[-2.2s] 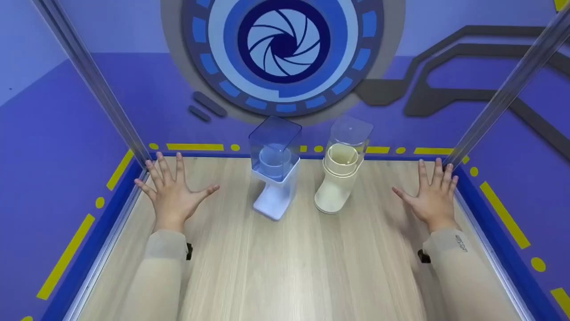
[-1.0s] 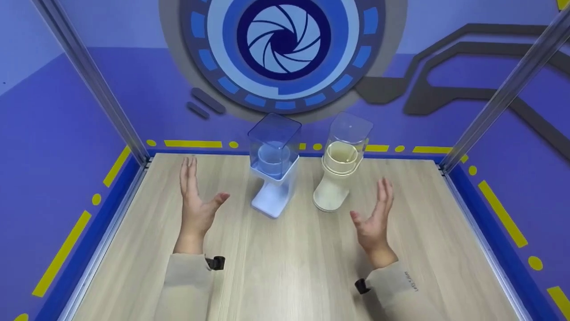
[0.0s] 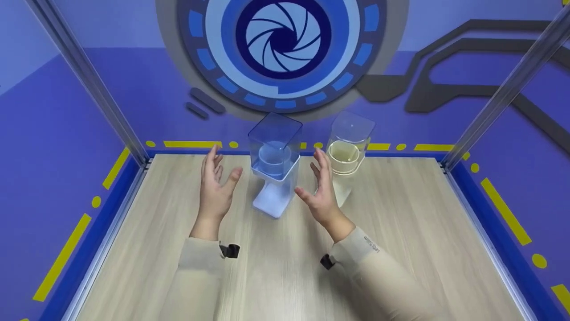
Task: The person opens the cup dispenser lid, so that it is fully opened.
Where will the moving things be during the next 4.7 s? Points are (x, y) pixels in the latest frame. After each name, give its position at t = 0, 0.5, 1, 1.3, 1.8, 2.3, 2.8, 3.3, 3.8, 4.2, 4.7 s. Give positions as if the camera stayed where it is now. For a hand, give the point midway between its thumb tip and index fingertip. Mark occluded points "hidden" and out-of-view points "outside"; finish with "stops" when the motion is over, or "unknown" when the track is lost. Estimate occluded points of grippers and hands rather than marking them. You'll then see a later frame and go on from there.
light blue cup dispenser body: (275, 184) (275, 184) (273, 183) (274, 183) (273, 184) (273, 193) (274, 202) (276, 208) (279, 214) (283, 218) (286, 218)
transparent blue square lid: (275, 143) (275, 143) (275, 143) (275, 143) (274, 144) (274, 154) (275, 164) (277, 171) (280, 177) (283, 180) (286, 180)
left hand: (233, 159) (246, 147) (256, 140) (257, 143) (258, 148) (258, 162) (260, 178) (263, 192) (265, 203) (271, 209) (274, 213)
right hand: (309, 170) (301, 149) (294, 142) (290, 144) (290, 147) (290, 157) (291, 167) (291, 174) (293, 178) (295, 182) (297, 184)

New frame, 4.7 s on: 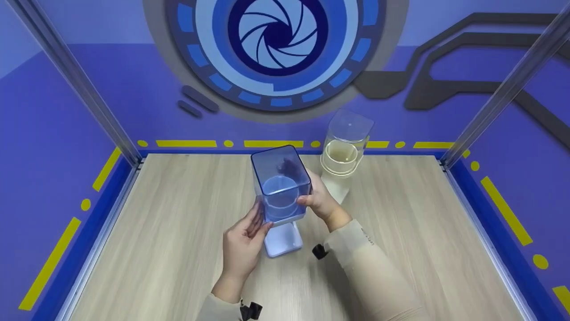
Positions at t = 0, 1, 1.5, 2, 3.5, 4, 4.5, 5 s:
left hand: (270, 216) (267, 218) (248, 181) (261, 179) (252, 208) (254, 214) (256, 216) (261, 205)
right hand: (293, 186) (307, 177) (301, 196) (288, 197) stops

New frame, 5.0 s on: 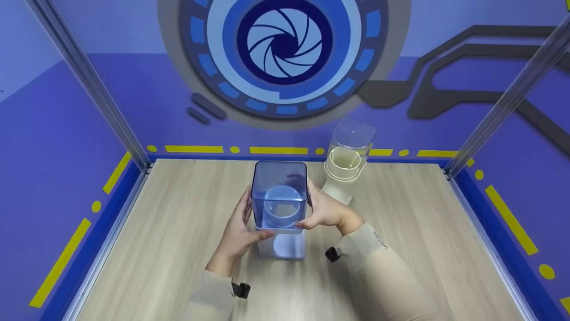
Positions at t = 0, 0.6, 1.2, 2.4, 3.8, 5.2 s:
transparent blue square lid: (280, 194) (281, 194) (281, 192) (281, 192) (284, 172) (280, 160)
left hand: (265, 209) (277, 211) stops
right hand: (294, 204) (295, 199) (292, 186) (291, 185) (297, 162) (293, 156)

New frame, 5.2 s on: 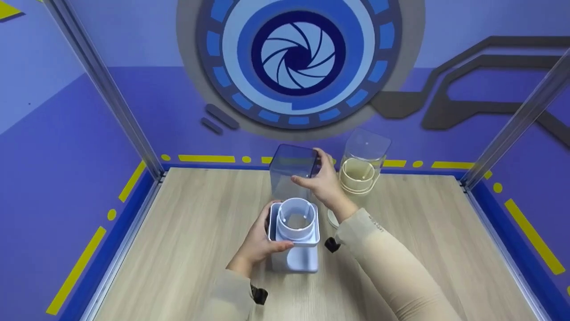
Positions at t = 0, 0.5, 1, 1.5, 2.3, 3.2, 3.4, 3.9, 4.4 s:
transparent blue square lid: (293, 171) (291, 178) (290, 186) stops
left hand: (290, 224) (290, 223) (290, 223) (289, 223) (284, 219) (315, 187) (334, 180) (350, 176) (348, 165)
right hand: (305, 166) (305, 179) (303, 187) (305, 190) (316, 195) (364, 199) (373, 190) (386, 174) (386, 154)

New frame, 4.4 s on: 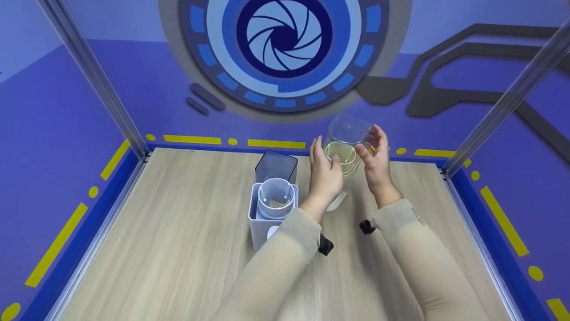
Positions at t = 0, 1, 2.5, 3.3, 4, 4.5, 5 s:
cream cup dispenser body: (338, 176) (341, 184) (347, 204) (346, 205) (353, 206) stops
clear rounded lid: (346, 141) (350, 150) (355, 169) (357, 168) (363, 170) (370, 171) (369, 172)
left hand: (330, 148) (338, 163) (344, 188) (330, 178) (338, 185) (344, 191) (343, 193)
right hand: (367, 138) (362, 148) (372, 163) (360, 176) (369, 176) stops

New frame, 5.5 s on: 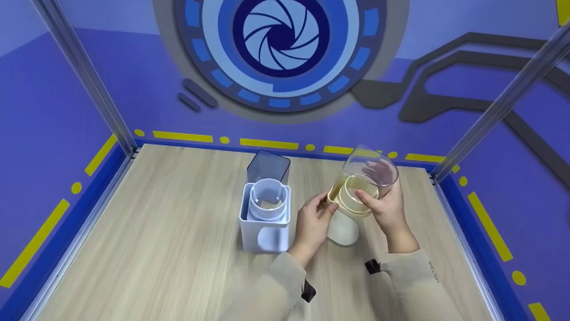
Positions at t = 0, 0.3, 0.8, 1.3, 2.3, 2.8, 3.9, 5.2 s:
cream cup dispenser body: (350, 210) (350, 212) (351, 218) (353, 228) stops
clear rounded lid: (365, 176) (366, 179) (369, 186) (372, 195) (370, 195) (370, 194) (375, 188) (409, 164)
left hand: (336, 201) (340, 208) (341, 210) (349, 218) stops
right hand: (368, 178) (368, 182) (371, 188) (373, 198) (373, 198) (373, 197) (380, 190) (417, 165)

